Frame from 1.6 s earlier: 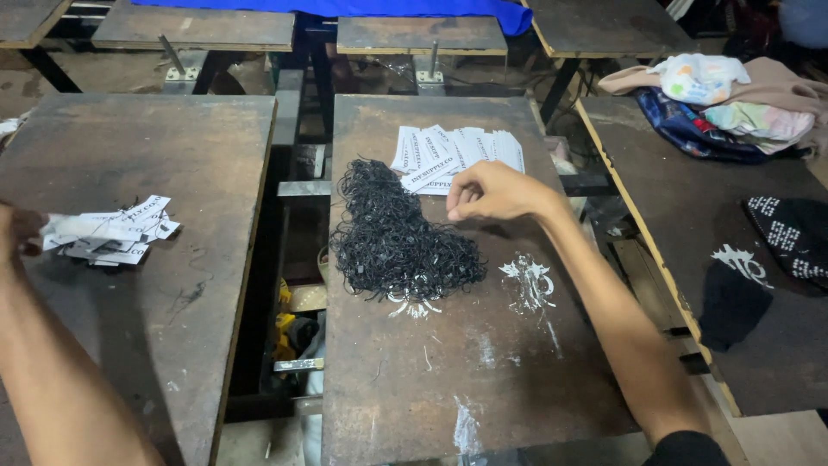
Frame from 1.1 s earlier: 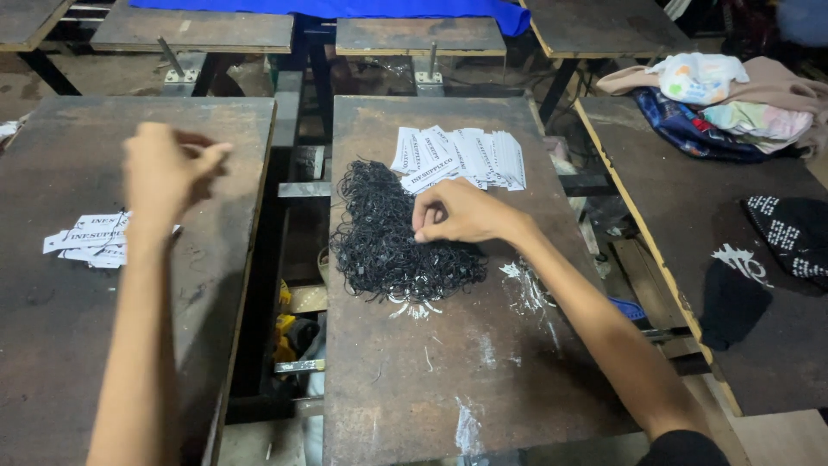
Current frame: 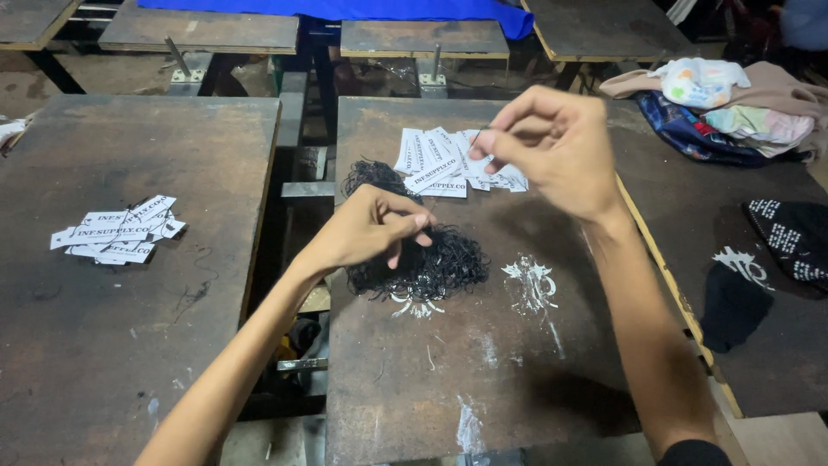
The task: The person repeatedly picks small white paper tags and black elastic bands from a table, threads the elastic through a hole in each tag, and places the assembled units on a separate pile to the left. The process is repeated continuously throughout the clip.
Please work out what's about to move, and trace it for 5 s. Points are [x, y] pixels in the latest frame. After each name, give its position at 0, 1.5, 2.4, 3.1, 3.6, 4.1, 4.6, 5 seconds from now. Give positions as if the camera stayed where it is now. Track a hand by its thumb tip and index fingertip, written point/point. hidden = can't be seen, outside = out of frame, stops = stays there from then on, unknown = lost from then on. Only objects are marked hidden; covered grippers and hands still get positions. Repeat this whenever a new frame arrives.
white printed paper tag: [435, 175] [435, 175] [434, 173] [442, 170] [429, 157] [420, 169] [419, 170] [413, 175]
black elastic band: [452, 179] [398, 206] [389, 179] [391, 175] [396, 180] [390, 181] [387, 177] [377, 168]
left hand: [420, 224]/[434, 221] [384, 164]/[380, 151] [380, 170]/[374, 163] [383, 177]/[384, 169] [387, 182]/[386, 173] [385, 184]/[386, 169] [381, 180]/[379, 165] [383, 175]/[374, 156]
right hand: [478, 139]/[487, 127] [413, 245]/[419, 241] [463, 171]/[459, 161] [453, 182]/[450, 168] [433, 167]/[428, 151] [423, 179]/[414, 164] [425, 179]/[419, 167] [420, 185]/[416, 173]

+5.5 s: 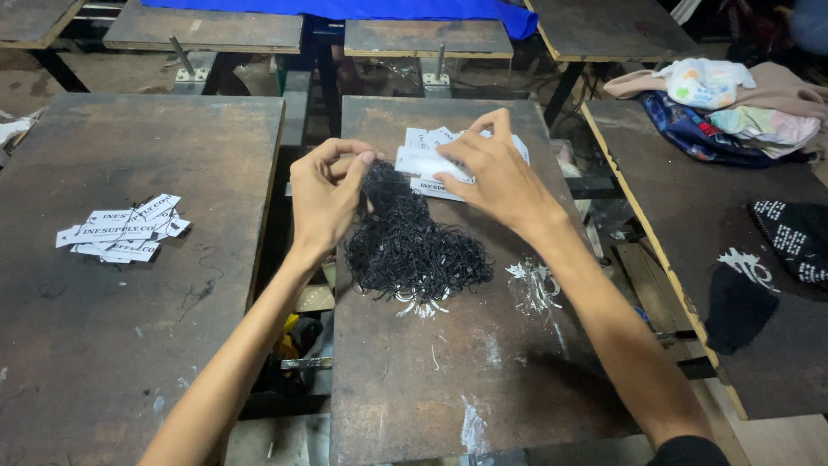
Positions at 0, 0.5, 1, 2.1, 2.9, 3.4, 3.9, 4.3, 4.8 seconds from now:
white printed paper tag: [433, 163] [480, 126] [460, 175] [456, 165] [420, 223] [439, 191] [424, 159] [415, 166] [238, 146]
black elastic band: [386, 159] [438, 162] [430, 177] [426, 169] [400, 212] [412, 183] [414, 157] [409, 165] [232, 143]
left hand: [372, 157]/[377, 148] [417, 217]/[419, 201] [404, 233]/[420, 227] [411, 201]/[417, 193] [401, 200]/[407, 194] [399, 185]/[410, 178] [404, 177]/[401, 165] [406, 186]/[403, 178] [228, 156]/[224, 159]
right hand: [442, 176]/[440, 157] [477, 140]/[489, 122] [464, 143]/[449, 137] [444, 167]/[443, 148] [422, 237]/[416, 218] [436, 208]/[429, 204] [423, 181]/[419, 169] [415, 192]/[414, 174] [466, 158]/[464, 148]

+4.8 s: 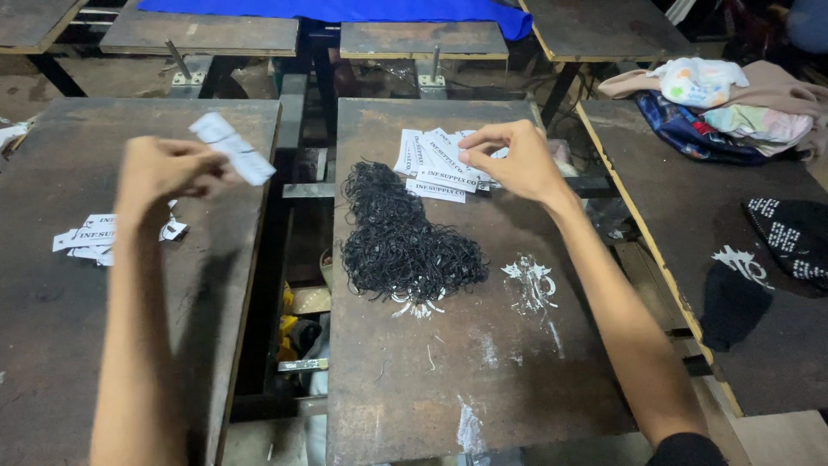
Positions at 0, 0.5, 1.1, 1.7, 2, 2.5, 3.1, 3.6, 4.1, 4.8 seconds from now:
white printed paper tag: [233, 148] [110, 212] stops
black elastic band: hidden hidden [434, 232] [434, 210] [441, 184] [441, 170] [424, 172] [404, 174] [404, 172] [392, 172]
left hand: [224, 158]/[220, 161] [91, 223]/[57, 210] [347, 171]/[352, 171] [442, 237]/[450, 228] [424, 217]/[424, 208] [413, 215]/[409, 197] [415, 192]/[419, 172] [410, 180]/[391, 151] [394, 170]/[391, 158] [380, 162]/[369, 150]
right hand: [460, 157]/[458, 148] [463, 173]/[463, 175] [433, 233]/[432, 232] [438, 148]/[436, 151] [457, 134]/[460, 136] [465, 122]/[463, 121] [446, 144]/[436, 129] [415, 179]/[402, 150] [415, 182]/[402, 154] [460, 170]/[453, 162]

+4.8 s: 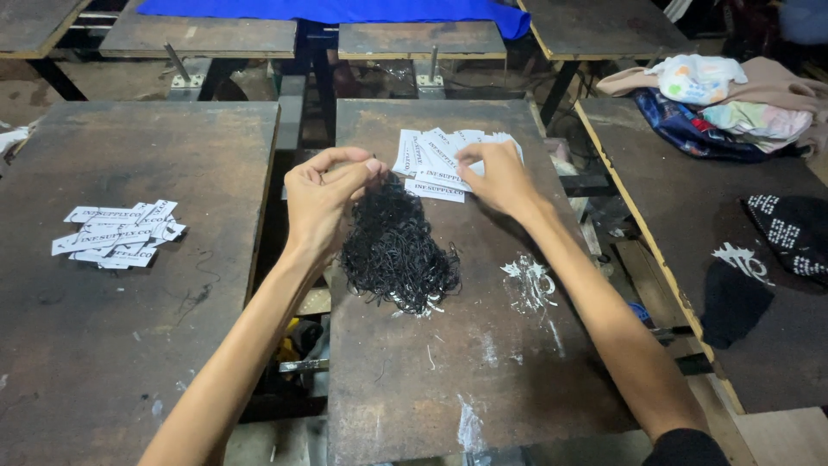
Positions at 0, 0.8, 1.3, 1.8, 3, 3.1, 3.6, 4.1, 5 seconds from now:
white printed paper tag: [442, 168] [422, 165] [420, 173] [419, 176] [429, 190] [428, 189] [411, 189] [411, 157] [389, 178]
black elastic band: [392, 173] [390, 174] [383, 171] [384, 173] [439, 139] [442, 138] [446, 136] [449, 128] [406, 161]
left hand: [380, 164]/[369, 152] [385, 175]/[370, 152] [384, 178]/[378, 147] [383, 178]/[374, 154] [396, 188]/[395, 168] [394, 188]/[393, 169] [380, 182]/[382, 165] [377, 170]/[368, 149] [359, 173]/[368, 154]
right hand: [460, 170]/[453, 163] [435, 182]/[429, 153] [432, 188]/[425, 161] [431, 190]/[419, 162] [486, 110]/[487, 113] [493, 106]/[494, 109] [508, 100]/[508, 105] [495, 121]/[493, 120] [451, 153]/[448, 150]

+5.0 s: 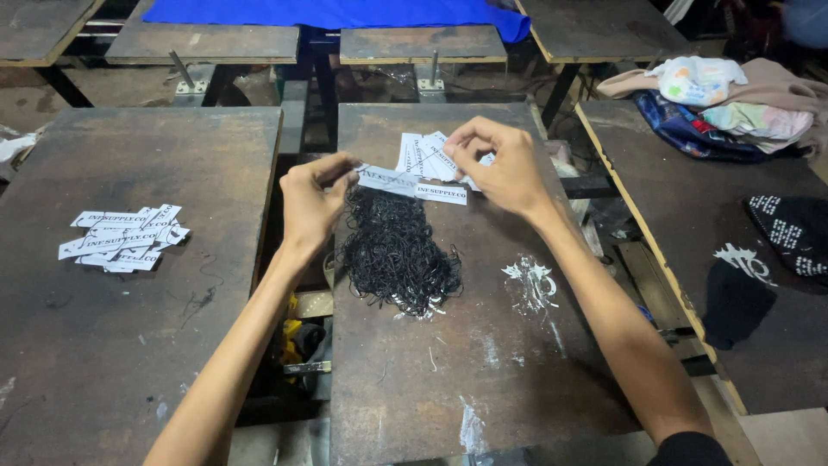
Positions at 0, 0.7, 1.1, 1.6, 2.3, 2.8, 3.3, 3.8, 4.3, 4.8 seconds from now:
white printed paper tag: [387, 180] [411, 154] [394, 153] [412, 185] [313, 155] [86, 214] [103, 228] stops
black elastic band: [405, 163] [405, 156] [396, 168] [411, 179] [283, 150] hidden hidden hidden hidden hidden
black elastic band: hidden hidden hidden hidden hidden hidden [448, 248] [442, 224] [444, 186] [447, 183]
left hand: [358, 176]/[367, 157] [376, 173]/[371, 155] [374, 176]/[360, 159] [376, 184]/[379, 163] [277, 148]/[271, 128] [57, 185]/[59, 180] [70, 182]/[72, 169] [339, 155]/[349, 153] [433, 246]/[437, 230] [434, 241]/[437, 237]
right hand: [449, 155]/[446, 153] [450, 163]/[449, 159] [442, 175]/[435, 170] [445, 167]/[437, 163] [458, 163]/[450, 157] [453, 176]/[456, 183] [451, 242]/[444, 248] [451, 204]/[443, 204] [451, 146]/[450, 133] [463, 145]/[460, 136]

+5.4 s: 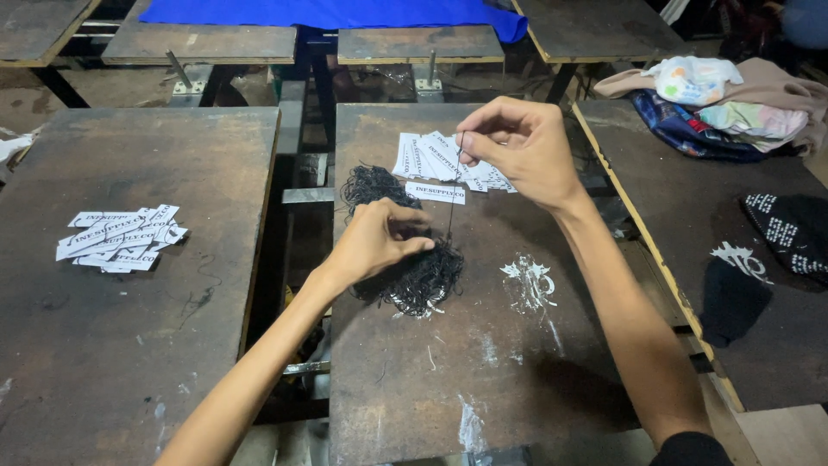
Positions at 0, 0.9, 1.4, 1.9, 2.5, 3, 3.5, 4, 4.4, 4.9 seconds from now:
white printed paper tag: [436, 193] [436, 193] [436, 193] [436, 193] [436, 193] [432, 194] [434, 198] [439, 198] [446, 173] [433, 189]
black elastic band: [455, 185] [455, 187] [450, 180] [441, 175] [430, 208] [399, 182] [398, 182] [400, 186] [399, 186] [399, 193]
left hand: [432, 245]/[434, 222] [449, 254]/[453, 221] [435, 243]/[441, 197] [428, 221]/[424, 188] [424, 216]/[426, 206] [391, 185]/[393, 179] [389, 188]/[392, 178] [391, 189]/[394, 182] [394, 188]/[395, 181] [405, 193]/[402, 177]
right hand: [458, 139]/[458, 126] [453, 146]/[455, 133] [465, 137]/[464, 123] [462, 150]/[457, 140] [436, 206]/[425, 193] [439, 205]/[440, 193] [440, 211]/[440, 200] [445, 211]/[446, 191] [449, 182]/[448, 158] [433, 193]/[432, 176]

